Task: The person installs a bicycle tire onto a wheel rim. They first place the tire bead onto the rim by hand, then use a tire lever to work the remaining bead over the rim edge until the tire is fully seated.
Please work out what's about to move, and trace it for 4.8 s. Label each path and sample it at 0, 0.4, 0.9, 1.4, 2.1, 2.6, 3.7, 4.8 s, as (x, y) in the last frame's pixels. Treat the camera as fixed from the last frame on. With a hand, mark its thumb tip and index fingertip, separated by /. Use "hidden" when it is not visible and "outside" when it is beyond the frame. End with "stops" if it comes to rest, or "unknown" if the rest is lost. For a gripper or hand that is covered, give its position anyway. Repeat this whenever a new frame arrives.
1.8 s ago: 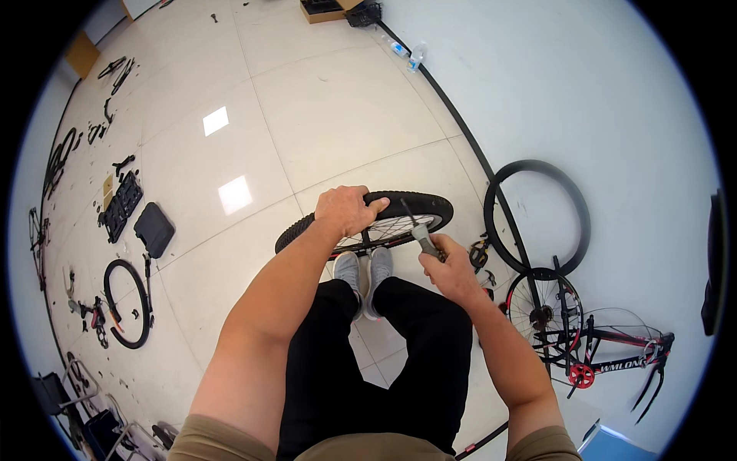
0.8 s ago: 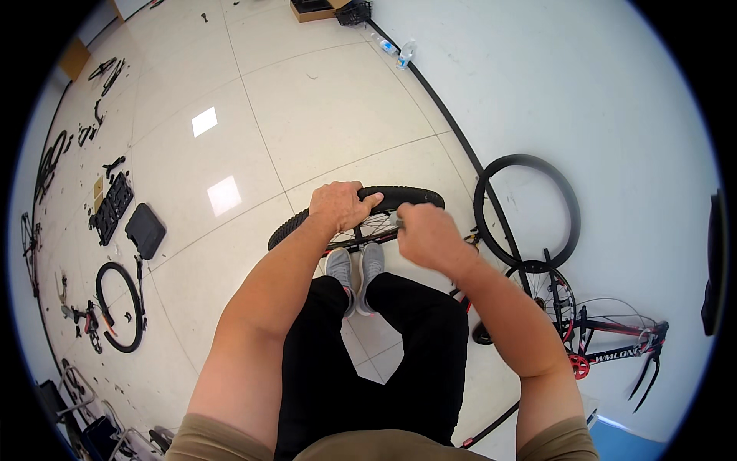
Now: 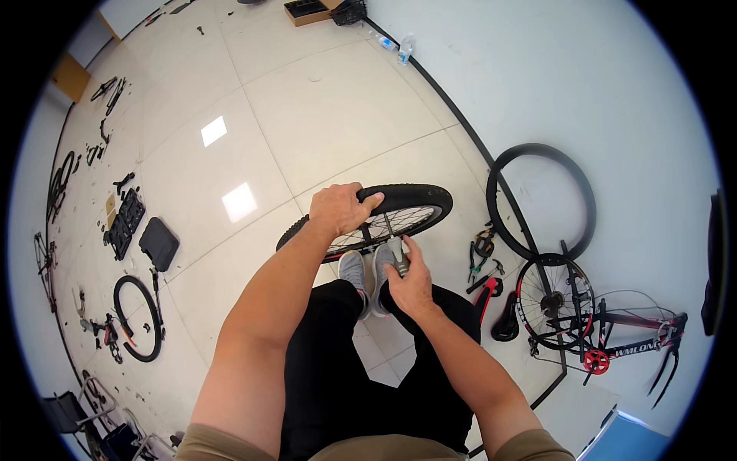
gray-handled screwdriver: (395, 245) (408, 225) (398, 199) (398, 194) (391, 232) (380, 241) (430, 205) (435, 202)
left hand: (383, 197)/(356, 203) (384, 195)/(356, 201) (384, 190)/(357, 197) (382, 182)/(357, 192) (377, 185)/(349, 194) (373, 189)/(345, 198) (370, 186)/(343, 195) (377, 202)/(346, 199)
right hand: (392, 264)/(404, 244) (413, 234)/(417, 222) (407, 192)/(411, 191) (406, 189)/(410, 189) (387, 243)/(393, 227) (375, 250)/(377, 242) (436, 209)/(438, 202) (445, 203)/(443, 203)

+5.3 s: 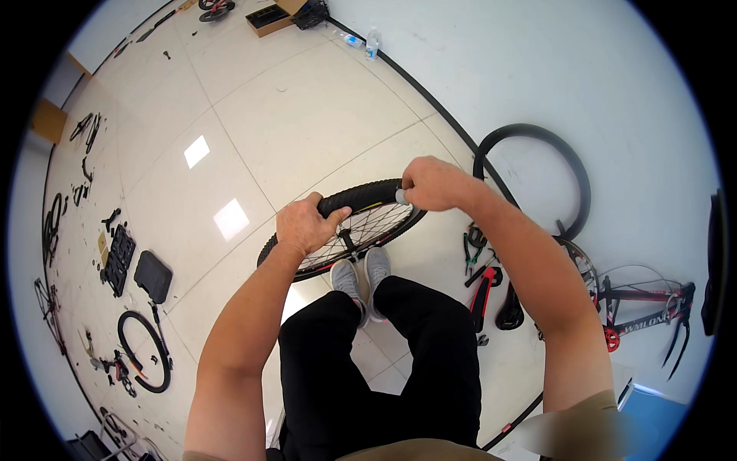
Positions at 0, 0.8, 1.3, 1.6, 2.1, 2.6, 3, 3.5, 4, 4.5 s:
gray-handled screwdriver: (402, 196) (390, 223) (380, 230) (376, 234) (384, 233) (394, 216) (399, 206) (404, 203) (403, 199) (394, 193)
left hand: (349, 211)/(319, 215) (343, 201)/(311, 208) (334, 193)/(308, 205) (332, 195)/(305, 205) (329, 214)/(311, 201) (336, 211)/(317, 202) (339, 211)/(319, 205) stops
right hand: (415, 194)/(413, 194) (388, 236)/(395, 224) (372, 237)/(374, 236) (369, 242)/(372, 243) (384, 244)/(389, 237) (402, 224)/(401, 213) (409, 210)/(407, 201) (414, 206)/(414, 201) (415, 201)/(414, 196) (405, 191)/(408, 189)

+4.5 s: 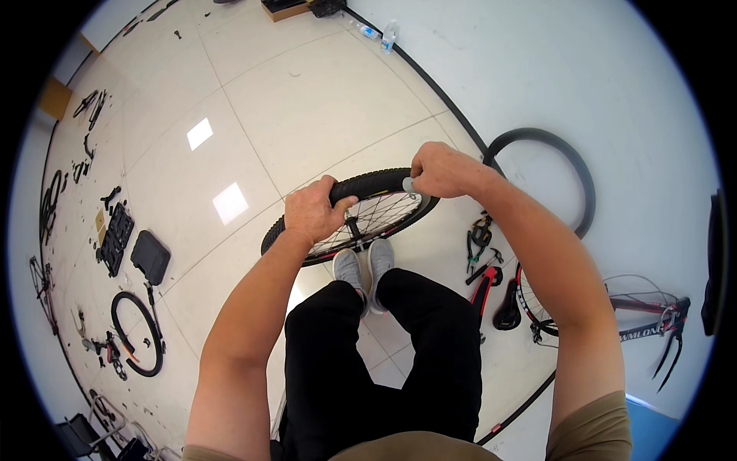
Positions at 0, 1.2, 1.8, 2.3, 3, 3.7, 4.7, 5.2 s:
bicycle wheel with black knobby tire: (354, 218) (361, 215) (363, 215) (361, 214) (360, 227) (344, 236) (374, 230) (383, 204)
gray-handled screwdriver: (410, 184) (384, 215) (365, 212) (370, 214) (376, 204) (375, 213) (408, 216) (438, 195)
left hand: (356, 199)/(333, 193) (348, 191)/(324, 189) (337, 187)/(314, 184) (338, 189)/(316, 184) (338, 214)/(324, 196) outside (337, 244)/(298, 212) (376, 204)/(353, 170)
right hand: (422, 183)/(424, 182) (372, 219)/(377, 215) (359, 220)/(365, 216) (366, 221)/(367, 220) (363, 217)/(370, 190) (365, 230)/(372, 203) (390, 227)/(400, 202) (415, 197)/(430, 172)

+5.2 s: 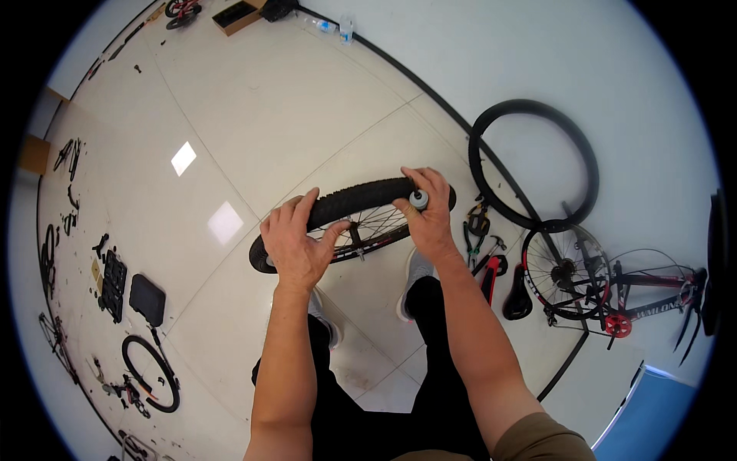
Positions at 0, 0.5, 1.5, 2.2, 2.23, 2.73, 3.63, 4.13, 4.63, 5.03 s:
bicycle wheel with black knobby tire: (355, 221) (364, 190) (365, 194) (361, 199) (360, 200) (359, 206) stops
gray-handled screwdriver: (418, 199) (431, 176) (414, 186) (417, 188) (415, 188) (409, 183) (414, 179) (408, 186) (393, 187) (391, 181)
left hand: (346, 223)/(313, 191) (327, 207)/(305, 173) (330, 211)/(304, 177) (339, 207)/(316, 179) (339, 207)/(316, 179) (335, 209)/(315, 189) (345, 205)/(318, 192) (365, 205)/(328, 191) (355, 201)/(325, 199) (356, 195)/(322, 206)
right hand: (392, 205)/(404, 174) (402, 182)/(414, 149) (391, 191)/(395, 157) (387, 191)/(393, 160) (386, 191)/(392, 160) (382, 187)/(394, 168) (385, 186)/(401, 171) (379, 198)/(392, 176) (370, 196)/(383, 174) (368, 192)/(383, 174)

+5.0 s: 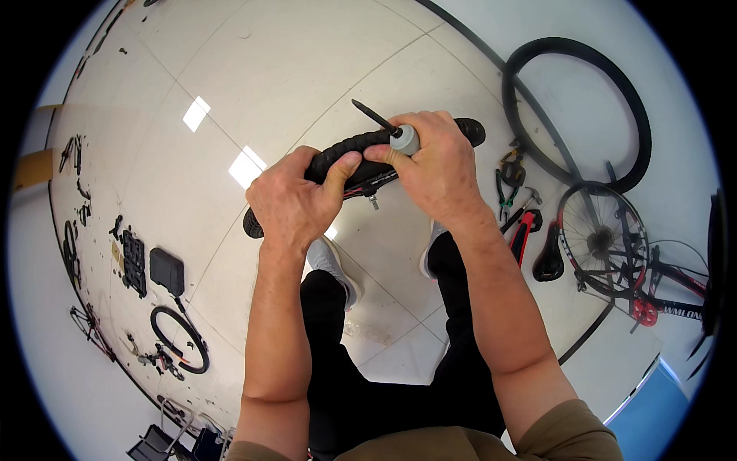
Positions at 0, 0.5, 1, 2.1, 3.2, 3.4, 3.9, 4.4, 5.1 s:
bicycle wheel with black knobby tire: (364, 173) (358, 167) (356, 179) (357, 183) (353, 185) (357, 180) (355, 178) (357, 175) (370, 165)
gray-handled screwdriver: (402, 137) (498, 125) (469, 197) (416, 156) (425, 172) (422, 186) (419, 188) (400, 174) (364, 172)
left hand: (357, 158)/(318, 172) (353, 151)/(316, 171) (385, 153)/(339, 170) (388, 149)/(346, 169) (391, 151)/(346, 168) (383, 143)/(343, 164) (374, 138)/(333, 162) (368, 145)/(328, 163) (348, 116)/(328, 155)
right hand: (373, 154)/(392, 128) (442, 110)/(453, 104) (474, 223)/(479, 194) (441, 149)/(464, 158) (435, 181)/(443, 175) (431, 205)/(433, 182) (417, 210)/(425, 180) (387, 184)/(394, 168) (364, 188)/(370, 176)

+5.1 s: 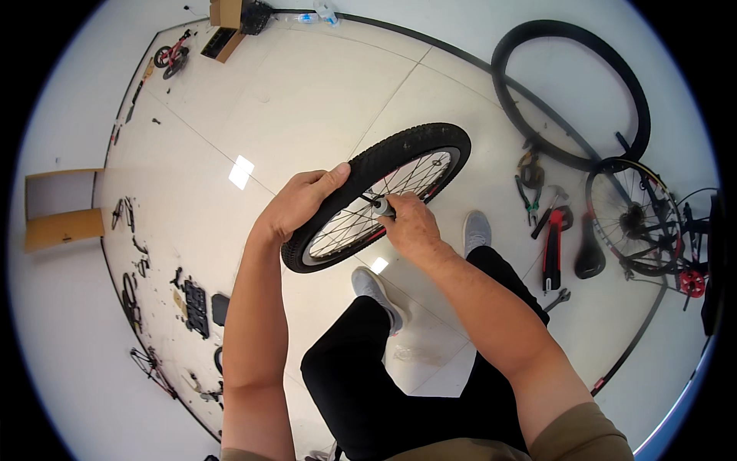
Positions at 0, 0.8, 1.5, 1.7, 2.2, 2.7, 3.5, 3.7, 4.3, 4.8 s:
bicycle wheel with black knobby tire: (375, 198) (385, 201) (390, 204) (391, 204) (389, 202) (384, 197) (385, 195) (390, 198) (393, 199) (408, 202)
gray-handled screwdriver: (381, 205) (384, 196) (387, 203) (389, 200) (393, 179) (406, 163) (415, 157) (423, 153) (430, 161) (383, 186)
left hand: (345, 163)/(343, 196) (341, 137)/(351, 178) (339, 145)/(353, 186) (341, 144)/(355, 185) (331, 140)/(352, 176) (349, 144)/(330, 157) (337, 193)/(306, 172) (343, 201)/(311, 176) (342, 198)/(323, 183) (367, 199)/(347, 175)
right hand: (384, 219)/(388, 207) (402, 207)/(396, 199) (402, 216)/(394, 209) (404, 213)/(396, 205) (399, 196)/(397, 192) (397, 180)/(394, 191) (404, 174)/(401, 176) (408, 166)/(408, 177) (404, 160)/(405, 177) (385, 197)/(381, 166)

